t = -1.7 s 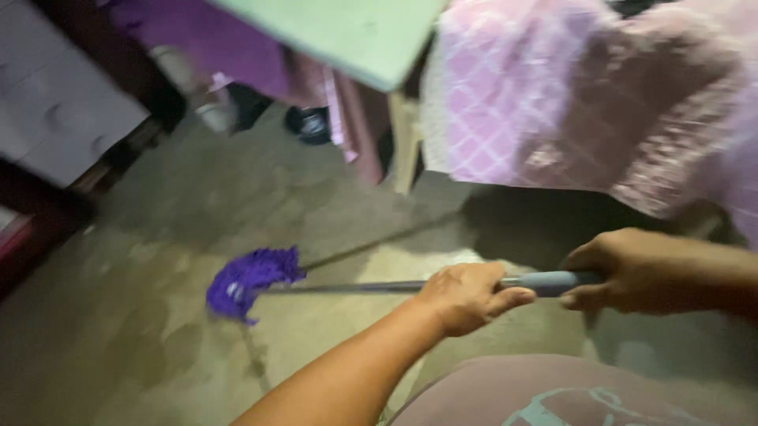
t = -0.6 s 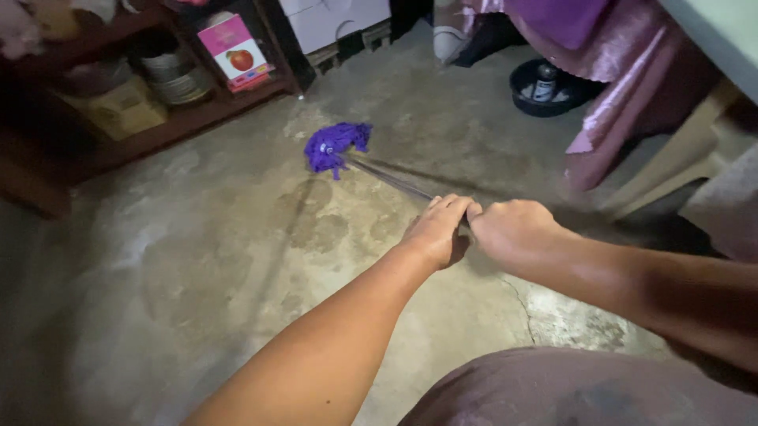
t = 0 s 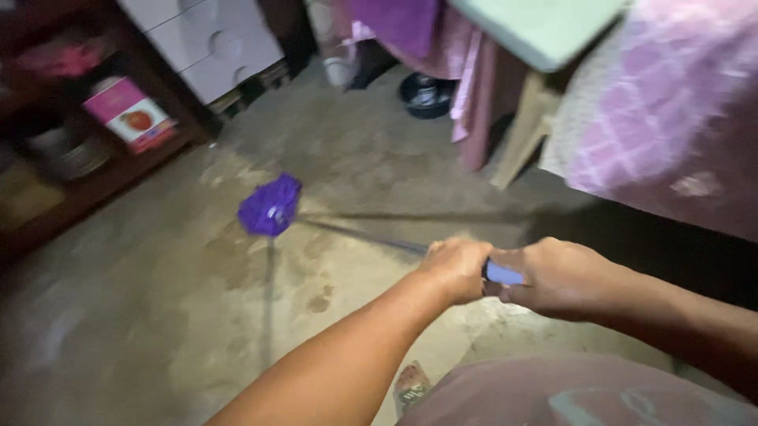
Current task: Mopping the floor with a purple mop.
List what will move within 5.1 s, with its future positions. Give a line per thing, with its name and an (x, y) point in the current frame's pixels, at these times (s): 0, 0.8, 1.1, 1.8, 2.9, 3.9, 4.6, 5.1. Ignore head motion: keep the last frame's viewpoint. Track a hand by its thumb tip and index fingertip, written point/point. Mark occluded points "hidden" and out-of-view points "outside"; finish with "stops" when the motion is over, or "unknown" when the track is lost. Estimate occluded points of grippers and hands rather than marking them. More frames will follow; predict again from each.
purple mop with metal handle: (272, 208) (346, 257) (279, 242) (176, 212) (265, 244) (270, 261) (166, 231) (165, 221)
left hand: (499, 290)/(493, 262) (701, 377)/(675, 342) (513, 310)/(508, 289) (311, 267)/(288, 219) (574, 369)/(567, 305) (524, 339)/(518, 306) (317, 281)/(303, 241) (326, 285)/(322, 247)
right hand: (504, 296)/(502, 272) (700, 359)/(671, 324) (515, 311)/(506, 287) (312, 241)/(322, 238) (556, 343)/(561, 344) (506, 330)/(526, 343) (301, 257)/(320, 262) (319, 272)/(328, 266)

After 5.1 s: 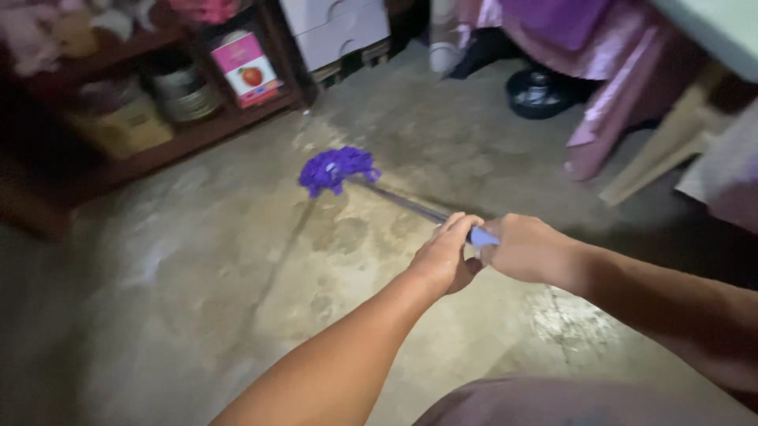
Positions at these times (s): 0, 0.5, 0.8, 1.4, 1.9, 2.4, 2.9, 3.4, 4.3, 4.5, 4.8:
purple mop with metal handle: (335, 169) (417, 207) (522, 252) (600, 280) (528, 181) (447, 137) (452, 136) (523, 174) (634, 239) (590, 208) (493, 169)
left hand: (480, 264)/(480, 225) (667, 310)/(641, 262) outside outside outside (573, 217)/(579, 196) (624, 225)/(615, 230) outside outside outside (708, 273)/(699, 249)
right hand: (483, 251)/(484, 246) outside outside outside outside (562, 191)/(565, 215) (615, 226)/(610, 243) outside outside outside (713, 243)/(725, 263)

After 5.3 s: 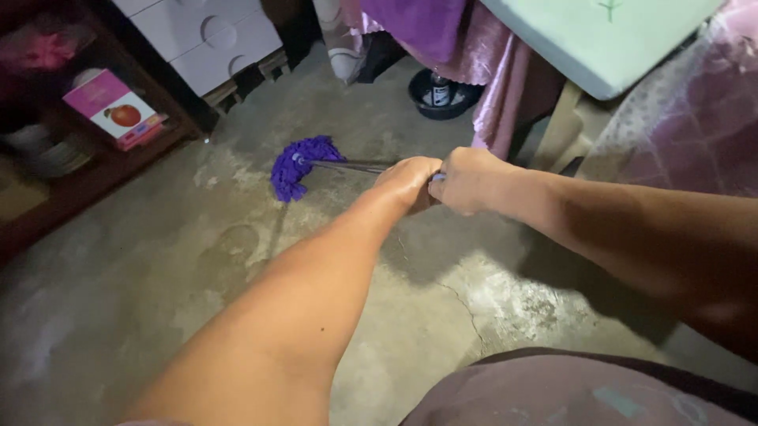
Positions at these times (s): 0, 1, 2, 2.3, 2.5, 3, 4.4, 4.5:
purple mop with metal handle: (300, 162) (432, 210) (363, 230) (282, 233) (248, 237) (217, 234) (494, 235) (475, 235)
left hand: (446, 192)/(443, 187) (740, 216)/(700, 196) (557, 210)/(556, 196) (431, 201)/(429, 189) (383, 208)/(373, 186) (359, 222)/(344, 197) outside outside/(747, 161)
right hand: (434, 190)/(455, 196) (755, 211)/(721, 196) (568, 204)/(571, 184) (427, 201)/(422, 188) (365, 202)/(362, 192) (350, 220)/(347, 209) outside (753, 184)/(745, 164)

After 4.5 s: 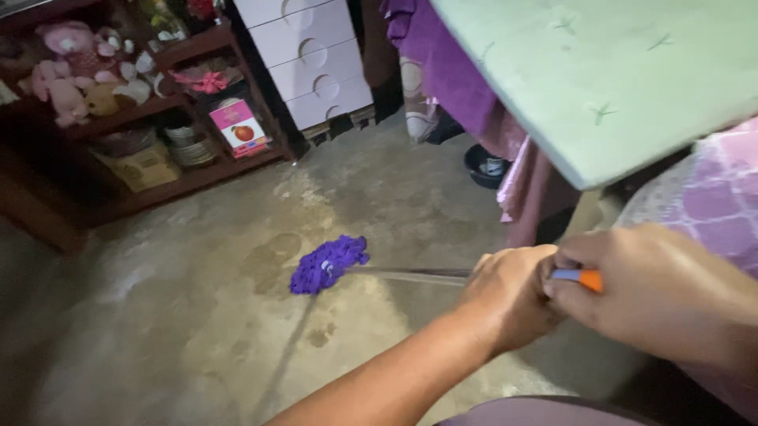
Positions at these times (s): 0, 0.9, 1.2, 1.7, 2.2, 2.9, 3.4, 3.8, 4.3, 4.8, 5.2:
purple mop with metal handle: (328, 264) (204, 217) (201, 210) (218, 215) (300, 239) (370, 251) (271, 222) (215, 211) (212, 205) (223, 224) (276, 289)
left hand: (569, 297)/(568, 274) (298, 240)/(286, 204) (284, 238)/(283, 202) (345, 255)/(350, 225) (559, 281)/(553, 250) (631, 311)/(634, 277) (395, 255)/(401, 244) (312, 240)/(311, 232) (304, 254)/(306, 232) (367, 272)/(359, 253) (512, 368)/(490, 338)
right hand: (555, 292)/(572, 277) (285, 218)/(293, 213) (292, 219)/(291, 216) (351, 243)/(361, 240) (539, 270)/(546, 254) (605, 310)/(613, 299) (390, 242)/(390, 267) (289, 235)/(294, 258) (297, 243)/(308, 260) (330, 283)/(345, 276) (499, 398)/(516, 381)

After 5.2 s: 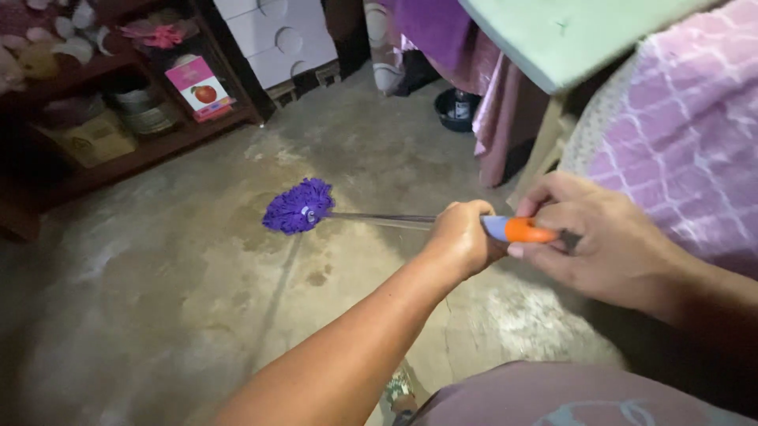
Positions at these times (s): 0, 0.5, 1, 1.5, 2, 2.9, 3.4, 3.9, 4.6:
purple mop with metal handle: (300, 207) (348, 282) (255, 237) (186, 203) (209, 180) (255, 218) (284, 301) (287, 214) (212, 166)
left hand: (518, 249)/(496, 231) (563, 340)/(554, 310) (374, 275)/(374, 246) (259, 239)/(246, 208) (250, 243)/(240, 210) (388, 269)/(382, 258) (529, 392)/(509, 365) (441, 295)/(443, 280) (298, 222)/(298, 227)
right hand: (518, 258)/(529, 245) (532, 357)/(563, 349) (310, 300)/(324, 298) (199, 209)/(212, 211) (266, 191)/(267, 182) (351, 303)/(360, 287) outside/(494, 382) (429, 318)/(426, 282) (287, 232)/(287, 219)

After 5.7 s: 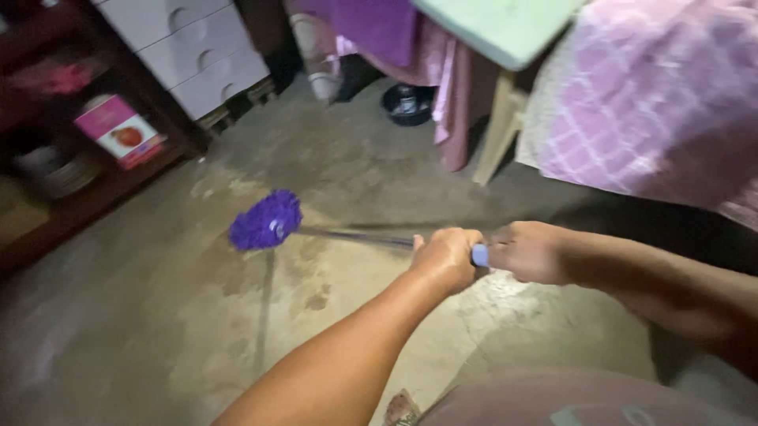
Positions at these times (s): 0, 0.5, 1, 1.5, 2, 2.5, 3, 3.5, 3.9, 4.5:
purple mop with metal handle: (268, 221) (366, 280) (318, 253) (244, 213) (223, 208) (255, 228) (390, 285) (405, 262) (346, 204) (285, 175)
left hand: (490, 272)/(481, 257) outside/(756, 337) (631, 366)/(602, 335) (398, 270)/(402, 258) (371, 274)/(371, 249) (453, 275)/(445, 237) outside (664, 419)/(657, 398) (497, 313)/(498, 274) (381, 263)/(354, 212)
right hand: (488, 254)/(501, 270) outside (607, 331)/(638, 363) (391, 267)/(408, 264) (373, 269)/(391, 269) (488, 283)/(501, 272) outside outside (511, 301)/(525, 312) (382, 221)/(385, 234)

